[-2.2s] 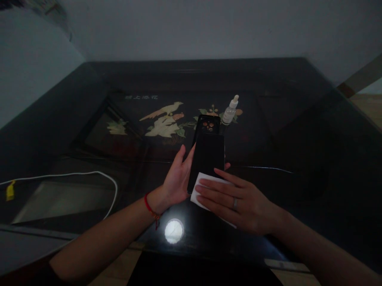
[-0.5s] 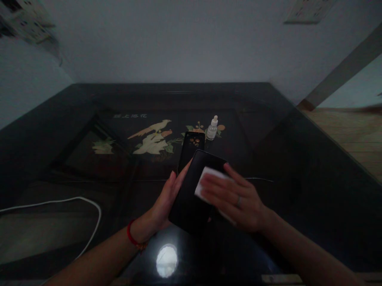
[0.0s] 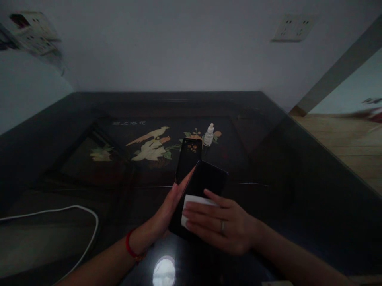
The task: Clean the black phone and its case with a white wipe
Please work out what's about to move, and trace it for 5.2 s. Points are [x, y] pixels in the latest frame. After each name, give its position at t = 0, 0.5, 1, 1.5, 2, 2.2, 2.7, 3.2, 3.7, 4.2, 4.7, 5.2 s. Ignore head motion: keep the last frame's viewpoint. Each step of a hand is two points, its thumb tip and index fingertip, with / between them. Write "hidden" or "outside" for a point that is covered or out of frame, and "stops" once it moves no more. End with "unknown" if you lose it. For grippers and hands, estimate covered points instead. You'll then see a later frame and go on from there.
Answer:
dark smartphone with round camera: [199, 199] [199, 208] [199, 203] [197, 196] [196, 197] [195, 195] [186, 185] [187, 187] [186, 191] [186, 193] [185, 194] [186, 209]
white wipe: [197, 211] [216, 182] [207, 187] [188, 227] [186, 243] [206, 193] [199, 224] [218, 196] [219, 214] [217, 218] [214, 222] [204, 224]
left hand: [176, 179]/[197, 170] [179, 181]/[202, 174] [177, 179]/[196, 173] [173, 176]/[191, 170] [172, 175]/[191, 169] [170, 174]/[189, 167] [161, 168]/[182, 160] [172, 174]/[181, 159] [175, 181]/[174, 160] [181, 191]/[174, 161] [183, 192]/[177, 162] [183, 190]/[209, 203]
right hand: [209, 222]/[193, 217] [222, 196]/[207, 181] [211, 204]/[196, 190] [198, 238]/[181, 231] [198, 251]/[179, 247] [211, 207]/[197, 195] [209, 233]/[194, 228] [220, 189]/[207, 190] [215, 210]/[201, 195] [215, 215]/[200, 198] [211, 221]/[200, 194] [208, 218]/[190, 197]

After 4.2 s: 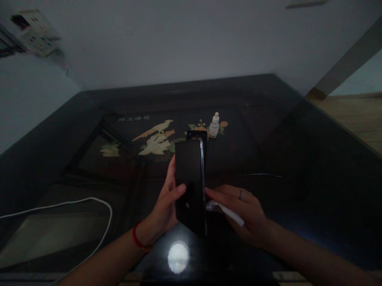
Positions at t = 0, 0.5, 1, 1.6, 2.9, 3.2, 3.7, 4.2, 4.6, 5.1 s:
dark smartphone with round camera: [191, 186] [190, 187] [192, 202] [197, 203] [201, 208] [203, 206] [202, 208] [199, 196] [197, 194] [200, 199]
white wipe: [224, 211] [221, 215] [210, 216] [226, 168] [215, 183] [236, 160] [216, 183] [210, 199] [241, 160] [223, 174]
left hand: [186, 184]/[178, 154] [188, 184]/[181, 155] [188, 183]/[215, 196] [185, 171]/[205, 172] [190, 177]/[202, 172] [187, 175]/[204, 170] [187, 175]/[205, 171] [179, 169]/[202, 165] [174, 167]/[201, 163] [180, 171]/[199, 163]
right hand: [222, 207]/[204, 190] [218, 213]/[205, 187] [214, 211]/[194, 190] [223, 169]/[214, 158] [219, 187]/[203, 175] [237, 162]/[228, 147] [221, 189]/[204, 175] [214, 209]/[198, 199] [240, 170]/[229, 153] [222, 188]/[209, 170]

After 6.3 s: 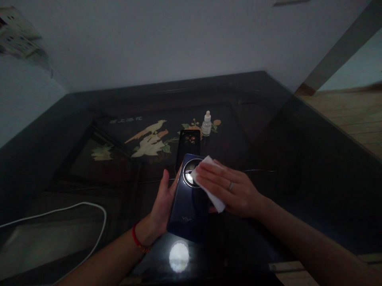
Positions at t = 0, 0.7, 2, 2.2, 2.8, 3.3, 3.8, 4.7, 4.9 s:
dark smartphone with round camera: [190, 197] [195, 207] [197, 194] [198, 194] [194, 191] [193, 192] [191, 188] [188, 185] [186, 183]
white wipe: [209, 182] [218, 173] [192, 202] [189, 212] [183, 230] [189, 222] [190, 232] [200, 193] [194, 218]
left hand: [171, 169]/[194, 162] [180, 173]/[199, 169] [172, 171]/[195, 167] [173, 170]/[197, 167] [166, 167]/[197, 162] [170, 166]/[201, 166] [166, 165]/[198, 161] [165, 164]/[192, 159] [160, 162]/[192, 156]
right hand: [212, 192]/[198, 180] [219, 185]/[203, 172] [195, 211]/[179, 199] [193, 220]/[177, 207] [186, 244]/[169, 230] [192, 231]/[175, 220] [192, 239]/[177, 230] [207, 200]/[190, 190] [196, 227]/[181, 221]

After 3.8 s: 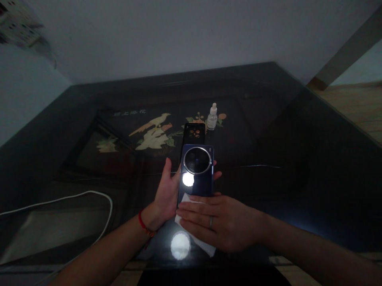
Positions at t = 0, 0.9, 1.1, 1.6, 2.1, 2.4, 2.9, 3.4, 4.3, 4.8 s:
dark smartphone with round camera: [196, 181] [192, 178] [190, 176] [191, 177] [197, 180] [202, 185] [188, 175] [188, 181] [187, 184] [189, 187]
white wipe: [195, 223] [205, 185] [199, 210] [219, 180] [195, 188] [193, 186] [222, 170] [211, 186] [219, 177] [231, 157]
left hand: [171, 157]/[204, 155] [169, 157]/[197, 152] [165, 154]/[197, 150] [166, 157]/[191, 148] [172, 160]/[200, 155] [175, 162]/[207, 161] [163, 154]/[190, 146] [166, 154]/[192, 148] [170, 155]/[199, 153] [170, 155]/[200, 154]
right hand: [197, 230]/[182, 221] [212, 193]/[195, 183] [201, 218]/[186, 213] [220, 190]/[208, 175] [201, 193]/[186, 183] [199, 195]/[183, 182] [224, 181]/[210, 165] [211, 201]/[197, 189] [221, 186]/[208, 172] [228, 172]/[222, 154]

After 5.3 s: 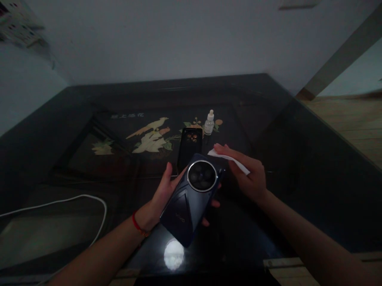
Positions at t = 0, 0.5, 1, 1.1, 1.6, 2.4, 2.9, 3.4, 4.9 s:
dark smartphone with round camera: [192, 199] [194, 202] [197, 196] [199, 200] [197, 200] [194, 189] [179, 182] [184, 193] [189, 193]
white wipe: [229, 160] [228, 163] [229, 155] [218, 165] [204, 193] [186, 243] [214, 220] [206, 211] [238, 165]
left hand: [172, 161]/[206, 162] [175, 162]/[208, 165] [181, 168]/[205, 166] [186, 172]/[207, 169] [186, 172]/[201, 172] [182, 168]/[205, 168] [169, 158]/[196, 156] [175, 163]/[202, 167] [168, 163]/[203, 165]
right hand: [229, 160]/[217, 148] [226, 164]/[214, 157] [230, 157]/[219, 146] [221, 167]/[207, 154] [207, 199]/[192, 190] [182, 259]/[169, 249] [213, 231]/[204, 229] [211, 221]/[189, 215] [237, 170]/[224, 155]

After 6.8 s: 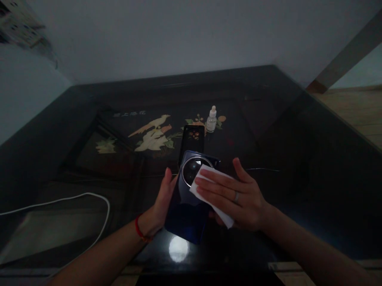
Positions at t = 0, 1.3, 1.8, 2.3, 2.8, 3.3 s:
dark smartphone with round camera: [192, 197] [195, 202] [185, 182] [195, 195] [184, 178] [179, 187]
white wipe: [211, 193] [204, 177] [208, 180] [207, 168] [207, 174] [226, 145]
left hand: [176, 165]/[198, 166] [184, 170]/[210, 172] [168, 160]/[195, 157] [183, 171]/[202, 166] [166, 158]/[190, 155] [155, 159]/[185, 149]
right hand: [210, 206]/[196, 190] [206, 191]/[190, 175] [211, 190]/[197, 177] [212, 178]/[196, 162] [212, 181]/[196, 170] [231, 146]/[223, 135]

